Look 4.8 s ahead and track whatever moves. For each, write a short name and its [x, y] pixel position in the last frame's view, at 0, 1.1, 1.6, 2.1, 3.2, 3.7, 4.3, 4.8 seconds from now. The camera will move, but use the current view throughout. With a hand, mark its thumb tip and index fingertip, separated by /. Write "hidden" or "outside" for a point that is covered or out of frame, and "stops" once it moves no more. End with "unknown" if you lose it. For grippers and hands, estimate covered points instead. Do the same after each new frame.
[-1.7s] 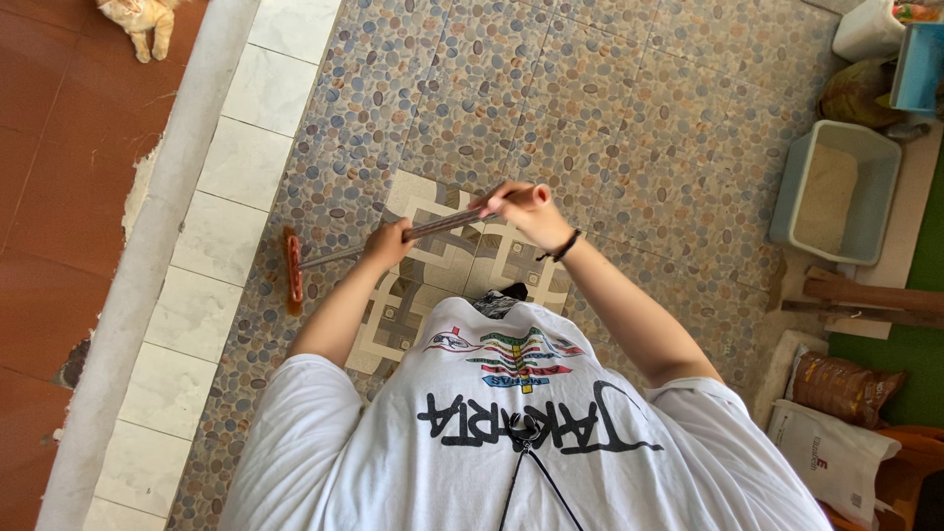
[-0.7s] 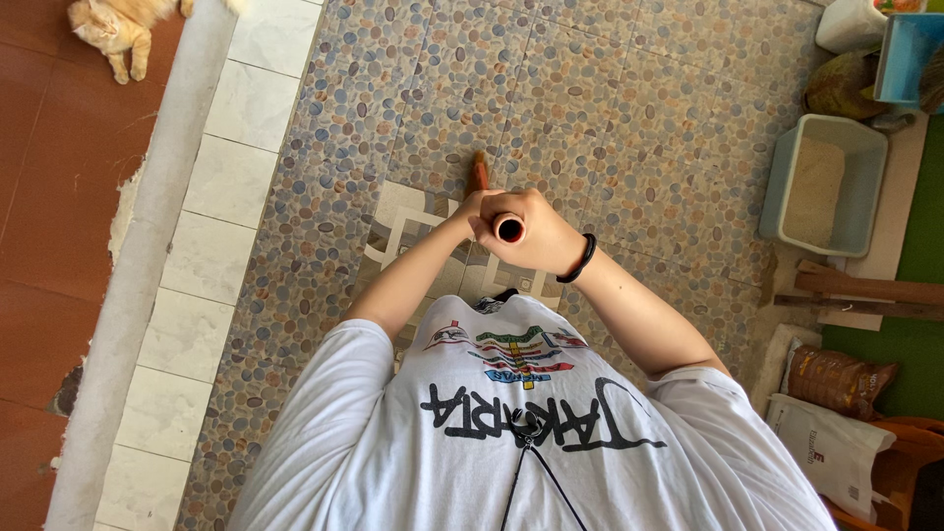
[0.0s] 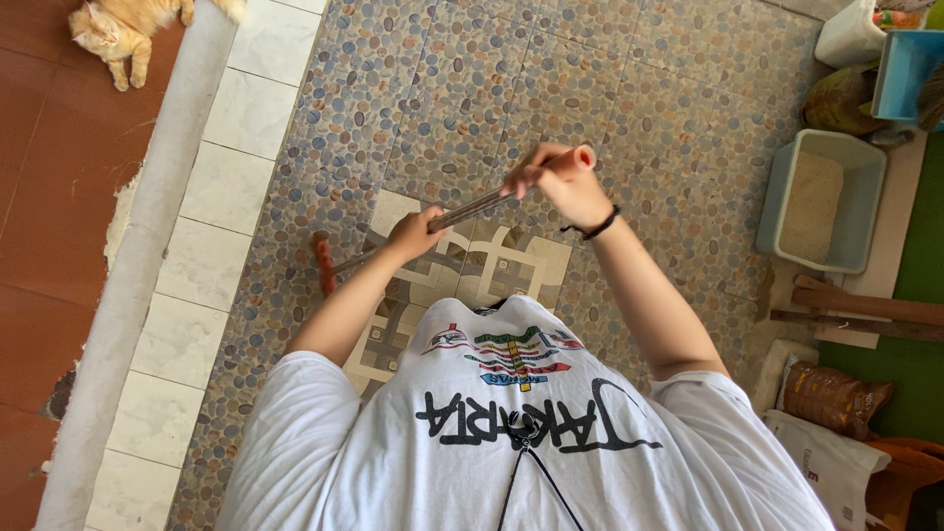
long-handled broom with reddish-brown head: [428, 227] [503, 187] [443, 197] [420, 215] [427, 218] [371, 243] [506, 219] [503, 221]
left hand: [448, 230]/[441, 219] [521, 193]/[522, 176] [455, 204]/[452, 189] [427, 224]/[428, 214] [442, 222]/[438, 208] [385, 241]/[377, 235] [515, 223]/[511, 221] [511, 228]/[503, 219]
right hand: [527, 168]/[529, 181] [510, 239]/[518, 228] [552, 152]/[549, 168] [490, 204]/[490, 212] [538, 198]/[540, 218] [440, 257]/[435, 246] [540, 255]/[552, 263] [609, 271]/[624, 290]

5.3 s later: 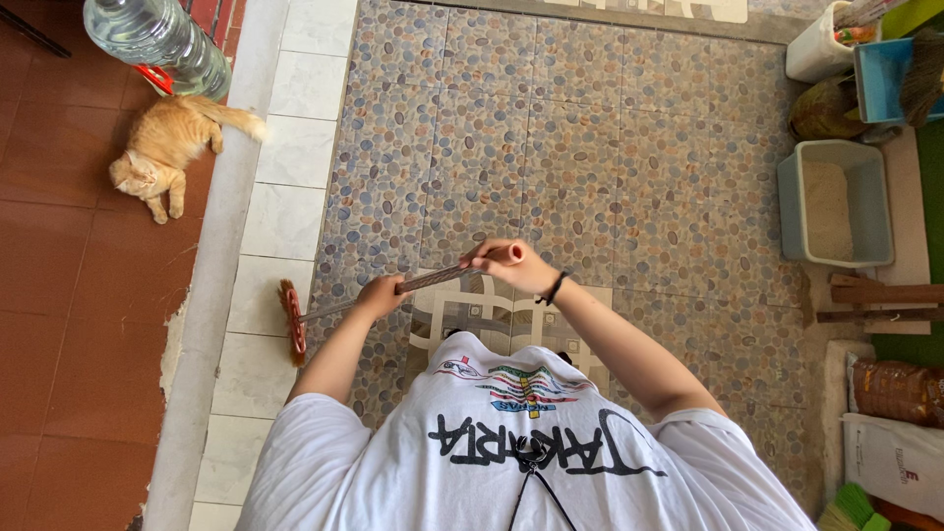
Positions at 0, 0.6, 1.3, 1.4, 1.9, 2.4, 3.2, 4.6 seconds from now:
long-handled broom with reddish-brown head: [398, 288] [456, 259] [482, 241] [470, 242] [418, 281] [461, 251] [463, 225] [503, 211]
left hand: [413, 293]/[399, 292] [473, 262]/[464, 262] [507, 243]/[489, 244] [489, 248]/[475, 245] [433, 285]/[423, 286] [483, 263]/[473, 263] [485, 234]/[464, 234] [513, 223]/[508, 215]
right hand: [477, 263]/[471, 264] [483, 251]/[493, 261] [518, 273]/[527, 270] [545, 231]/[562, 234] [486, 242]/[491, 248] [456, 298]/[464, 288] [564, 148]/[568, 164] [536, 229]/[545, 224]

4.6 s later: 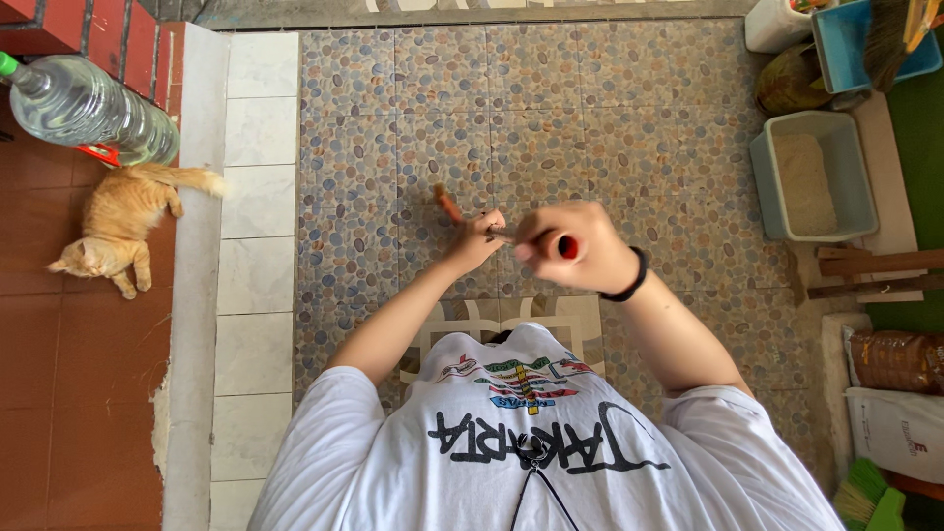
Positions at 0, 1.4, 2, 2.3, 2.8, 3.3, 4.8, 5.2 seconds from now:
long-handled broom with reddish-brown head: [491, 232] [499, 236] [545, 224] [570, 253] [586, 266] [582, 240] [601, 258] [608, 209]
left hand: [505, 237]/[498, 229] [512, 236]/[515, 231] [565, 241]/[566, 239] [600, 232]/[599, 228] [592, 205]/[583, 206] [598, 199]/[583, 199] [626, 214]/[612, 215] [636, 211]/[624, 207]
right hand: [524, 256]/[532, 250] [488, 299]/[503, 282] [540, 269]/[548, 250] [564, 292]/[573, 286] [574, 292]/[582, 291] [561, 259]/[567, 257] [579, 280]/[586, 283] [588, 224]/[585, 216]

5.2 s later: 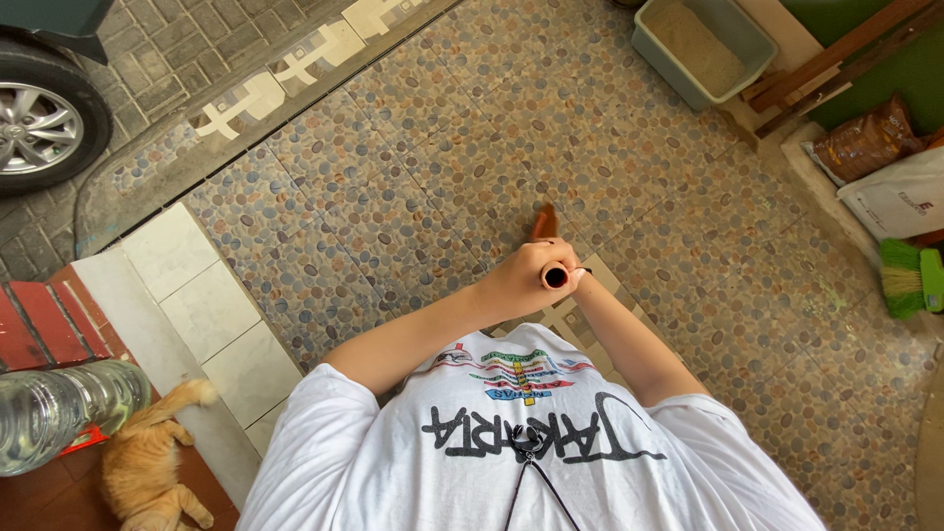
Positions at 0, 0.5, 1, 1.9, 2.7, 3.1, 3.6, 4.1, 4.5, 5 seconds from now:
long-handled broom with reddish-brown head: [550, 251] [530, 220] [575, 268] [535, 235] [569, 286] [551, 272] [532, 242] [547, 279] [546, 291] [510, 258]
left hand: [582, 277]/[568, 276] [525, 225]/[510, 233] [543, 223]/[539, 231] [582, 281]/[565, 273] [561, 253]/[553, 260] [588, 311]/[579, 307] [545, 276]/[527, 278] [503, 223]/[495, 237] [546, 264]/[535, 274] [566, 321]/[558, 313]
right hand: [540, 253]/[532, 246] [522, 232]/[527, 223] [571, 279]/[581, 276] [513, 247]/[513, 237] [560, 298]/[571, 295] [522, 270]/[523, 267] [509, 257]/[513, 246] [541, 288]/[553, 285] [533, 298]/[542, 294] [500, 263]/[498, 260]

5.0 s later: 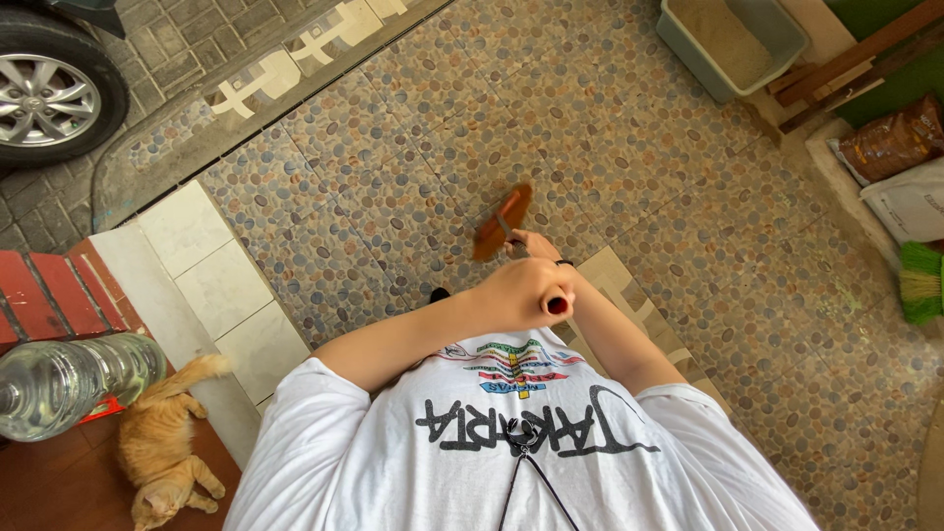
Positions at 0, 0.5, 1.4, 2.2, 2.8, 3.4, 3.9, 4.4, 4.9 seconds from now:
long-handled broom with reddish-brown head: [516, 243] [508, 204] [509, 235] [502, 209] [506, 223] [567, 214] [652, 249] [649, 235] [650, 198]
left hand: [570, 306]/[562, 298] [496, 184]/[476, 186] [541, 227]/[516, 234] [460, 103]/[443, 127] [543, 223]/[522, 229] [596, 233]/[565, 234] [640, 209]/[632, 215] [702, 219]/[677, 225] [771, 246]/[736, 239]
right hand: [507, 249]/[505, 246] [491, 206]/[498, 194] [490, 228]/[494, 224] [490, 218]/[504, 217] [486, 226]/[487, 224] [533, 228]/[537, 218] [630, 259]/[640, 261] [606, 235]/[606, 235] [659, 203]/[642, 202]

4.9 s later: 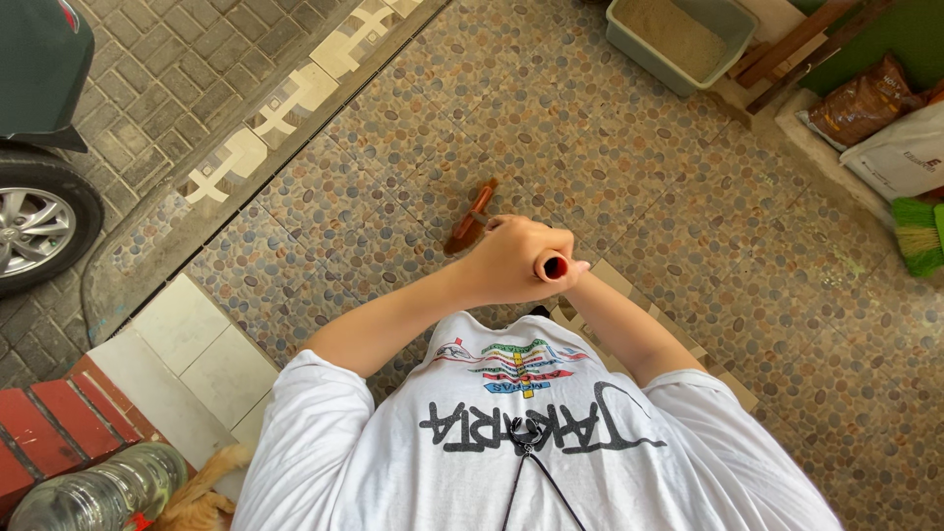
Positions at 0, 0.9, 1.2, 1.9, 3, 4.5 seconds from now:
long-handled broom with reddish-brown head: [496, 232] [614, 248] [583, 244] [525, 206] [569, 239] [607, 252]
left hand: [584, 273]/[553, 270] [586, 232]/[582, 235] [587, 231]/[573, 239] [584, 250]/[558, 251] [619, 260]/[595, 264] [633, 233]/[610, 241]
right hand: [528, 226]/[516, 228] [607, 258]/[614, 253] [569, 250]/[573, 242] [515, 224]/[513, 207] [534, 246]/[534, 244] [571, 250]/[576, 250]

